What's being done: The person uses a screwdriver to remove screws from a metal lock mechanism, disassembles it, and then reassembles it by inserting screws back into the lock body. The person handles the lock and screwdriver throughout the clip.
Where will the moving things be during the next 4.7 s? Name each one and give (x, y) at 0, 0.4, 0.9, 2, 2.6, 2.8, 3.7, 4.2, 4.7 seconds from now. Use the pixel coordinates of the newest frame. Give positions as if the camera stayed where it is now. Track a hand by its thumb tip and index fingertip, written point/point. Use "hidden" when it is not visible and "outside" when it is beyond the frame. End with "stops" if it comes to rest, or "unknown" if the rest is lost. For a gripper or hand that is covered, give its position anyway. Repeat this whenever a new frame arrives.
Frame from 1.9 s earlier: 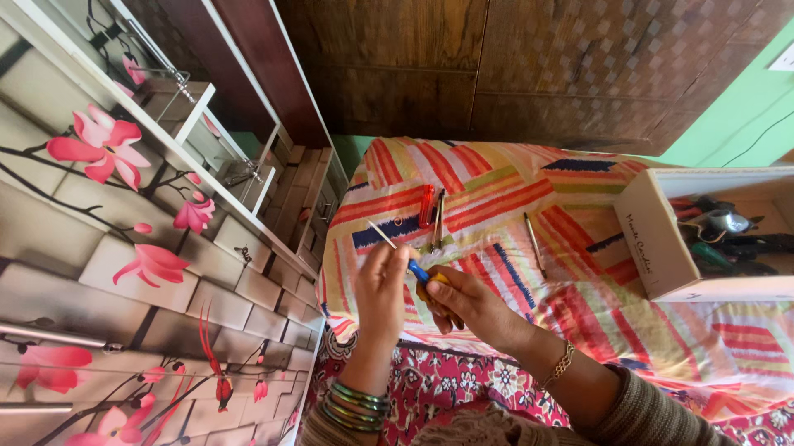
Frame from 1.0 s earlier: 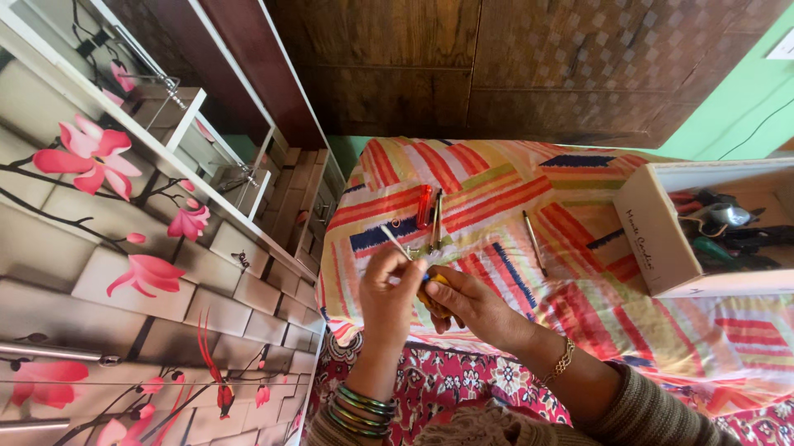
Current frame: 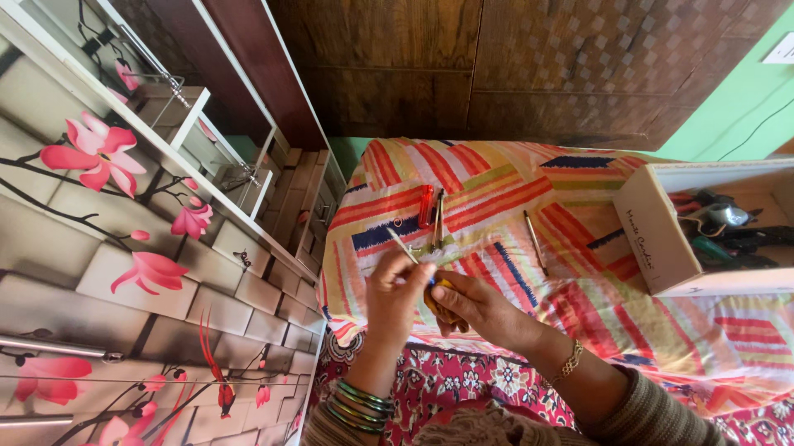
blue-handled screwdriver: (417, 264) (416, 267) (420, 259) (554, 205) (647, 181) (640, 181) (571, 223) (550, 211) (583, 214)
yellow cloth: (443, 301) (439, 306) (464, 300) (559, 222) (645, 209) (641, 200) (603, 255) (625, 229) (592, 207)
left hand: (430, 266)/(420, 280) (413, 264)/(415, 279) (434, 274)/(438, 271) (542, 253)/(543, 239) (570, 243)/(566, 249) (567, 239)/(564, 246) (558, 205)/(552, 216) (566, 217)/(568, 225) (574, 227)/(567, 232)
right hand: (437, 288)/(430, 306) (442, 288)/(437, 311) (470, 272)/(456, 295) (586, 216)/(533, 205) (653, 180)/(641, 214) (648, 193)/(637, 204) (606, 233)/(599, 259) (629, 198)/(602, 228) (611, 216)/(574, 203)

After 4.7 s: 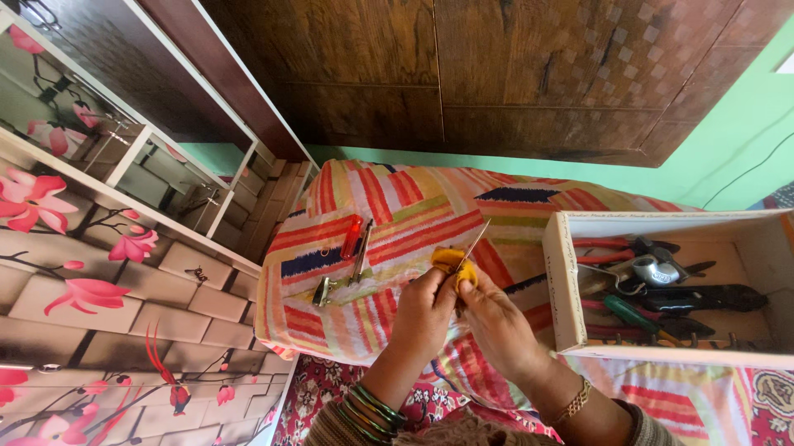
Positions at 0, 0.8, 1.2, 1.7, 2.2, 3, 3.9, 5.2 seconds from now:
blue-handled screwdriver: (459, 268) (473, 262) (473, 249) (452, 260) (454, 259) (453, 264) (446, 266) (445, 268)
yellow cloth: (455, 266) (504, 231) (488, 234) (461, 248) (479, 230) (479, 228) (472, 233) (451, 255)
left hand: (456, 279)/(455, 281) (462, 283)/(454, 283) (448, 272)/(451, 286) (447, 288)/(434, 292) (443, 289)/(429, 290) (439, 294)/(432, 305) (417, 286)/(432, 308) (437, 300)/(436, 309)
right hand: (469, 279)/(442, 259) (505, 235)/(493, 226) (484, 239)/(471, 236) (473, 237)/(459, 232) (476, 229)/(460, 221) (478, 234)/(464, 227) (477, 232)/(465, 224) (453, 256)/(437, 250)

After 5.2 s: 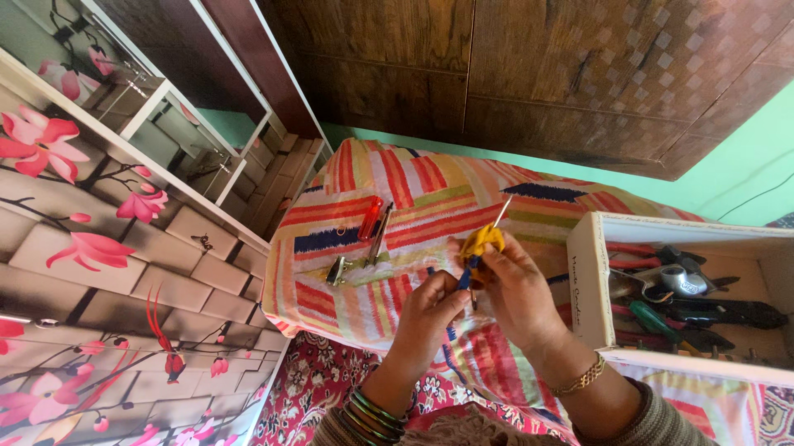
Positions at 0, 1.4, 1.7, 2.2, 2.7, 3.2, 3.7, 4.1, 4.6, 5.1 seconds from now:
blue-handled screwdriver: (475, 259) (446, 267) (434, 267) (428, 273) (404, 266) (407, 265) (416, 266) (430, 274) (417, 275) (343, 273)
yellow cloth: (485, 245) (448, 283) (447, 294) (444, 309) (428, 307) (428, 299) (434, 298) (448, 310) (438, 301) (394, 279)
left hand: (465, 290)/(461, 300) (440, 252)/(431, 262) (419, 246)/(415, 257) (420, 260)/(429, 270) (398, 247)/(392, 270) (405, 247)/(395, 271) (413, 249)/(407, 269) (437, 277)/(442, 281) (408, 273)/(411, 275) (354, 279)/(361, 280)
right hand: (487, 247)/(470, 239) (451, 286)/(446, 284) (456, 284)/(441, 299) (449, 298)/(430, 300) (435, 292)/(415, 291) (433, 287)/(426, 293) (441, 288)/(429, 294) (449, 293)/(437, 299) (446, 285)/(432, 290) (405, 272)/(392, 284)

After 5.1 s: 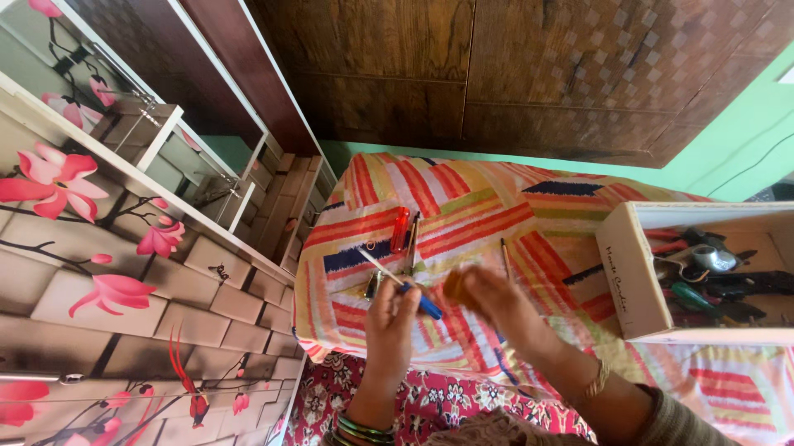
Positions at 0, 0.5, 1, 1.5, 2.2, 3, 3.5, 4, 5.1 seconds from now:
blue-handled screwdriver: (403, 286) (448, 283) (490, 271) (525, 266) (476, 252) (537, 268) (478, 279) (490, 275) outside
yellow cloth: (455, 286) (464, 251) (501, 254) (600, 235) (505, 288) (567, 237) (531, 261) (501, 281) (753, 279)
left hand: (416, 291)/(423, 291) (445, 297)/(451, 305) (481, 291)/(481, 291) (507, 267)/(502, 270) (493, 258)/(496, 264) (501, 295)/(504, 295) (476, 287)/(476, 289) (459, 262)/(461, 275) (736, 298)/(728, 280)
right hand: (468, 278)/(452, 292) (464, 265)/(452, 256) (506, 260)/(496, 256) (602, 245)/(589, 225) (517, 296)/(513, 297) (577, 219)/(562, 246) (488, 295)/(492, 278) (506, 287)/(499, 298) outside/(772, 271)

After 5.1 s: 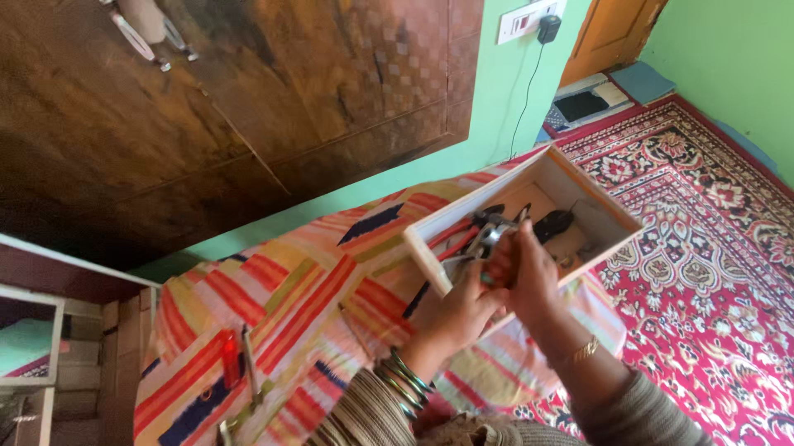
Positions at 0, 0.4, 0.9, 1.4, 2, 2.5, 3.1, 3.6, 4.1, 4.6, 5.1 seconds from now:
yellow cloth: (501, 263) (523, 253) (508, 259) (409, 301) (230, 415) (237, 412) (212, 403) (194, 397) (234, 379) (235, 392) (237, 406)
metal padlock: (226, 435) (226, 435) (226, 435) (226, 435) (226, 435) (221, 424) outside outside outside outside outside
left hand: (496, 288)/(490, 270) (492, 265)/(486, 256) (473, 269)/(469, 242) (363, 315)/(360, 295) (193, 440)/(182, 428) (217, 429)/(202, 418) outside outside outside/(97, 435) outside/(96, 436) outside/(101, 420)
right hand: (523, 225)/(509, 250) (528, 219)/(513, 221) (512, 232)/(494, 230) (408, 279)/(394, 281) (220, 392)/(216, 397) (226, 386)/(219, 389) (192, 421)/(174, 408) (199, 407)/(190, 397) (236, 383)/(222, 379) (218, 436)/(212, 427) (222, 438)/(228, 421)

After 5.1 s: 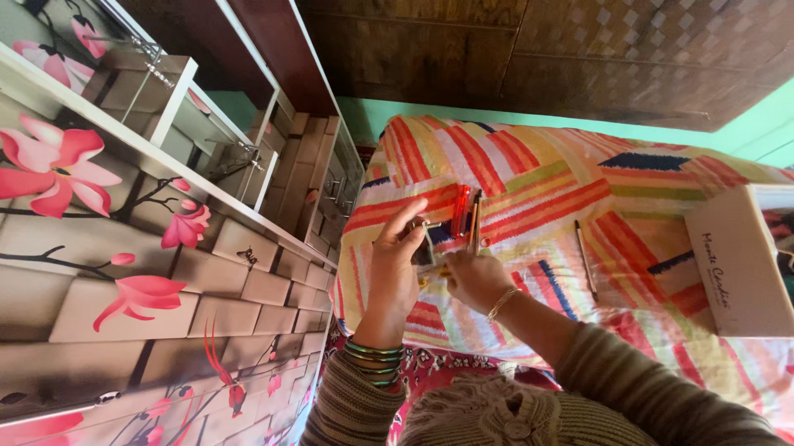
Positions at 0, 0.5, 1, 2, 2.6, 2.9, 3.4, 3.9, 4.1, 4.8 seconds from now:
yellow cloth: (504, 259) (513, 273) (618, 277) (705, 306) (723, 307) (734, 286) hidden hidden hidden hidden
metal padlock: (423, 247) (462, 245) (514, 281) (576, 306) (578, 289) stops
small key ring: hidden hidden (599, 271) (705, 318) (703, 285) (710, 276) (701, 283) (696, 280) stops
small metal key: hidden hidden (534, 256) (600, 279) (601, 260) (604, 254) (602, 257) (600, 260) stops
left hand: (422, 230)/(420, 204) (449, 224)/(450, 209) (550, 263)/(545, 255) (658, 303)/(648, 300) (656, 275)/(644, 271) (655, 271)/(644, 266) (664, 272)/(654, 270) (653, 270)/(645, 265) stops
right hand: (448, 278)/(455, 267) (498, 270)/(496, 269) (597, 275)/(594, 263) (699, 309)/(686, 303) (712, 271)/(689, 271) (694, 291)/(700, 266) (682, 278)/(675, 282) (687, 279)/(679, 274) (707, 279)/(689, 274) (680, 267)/(670, 272)

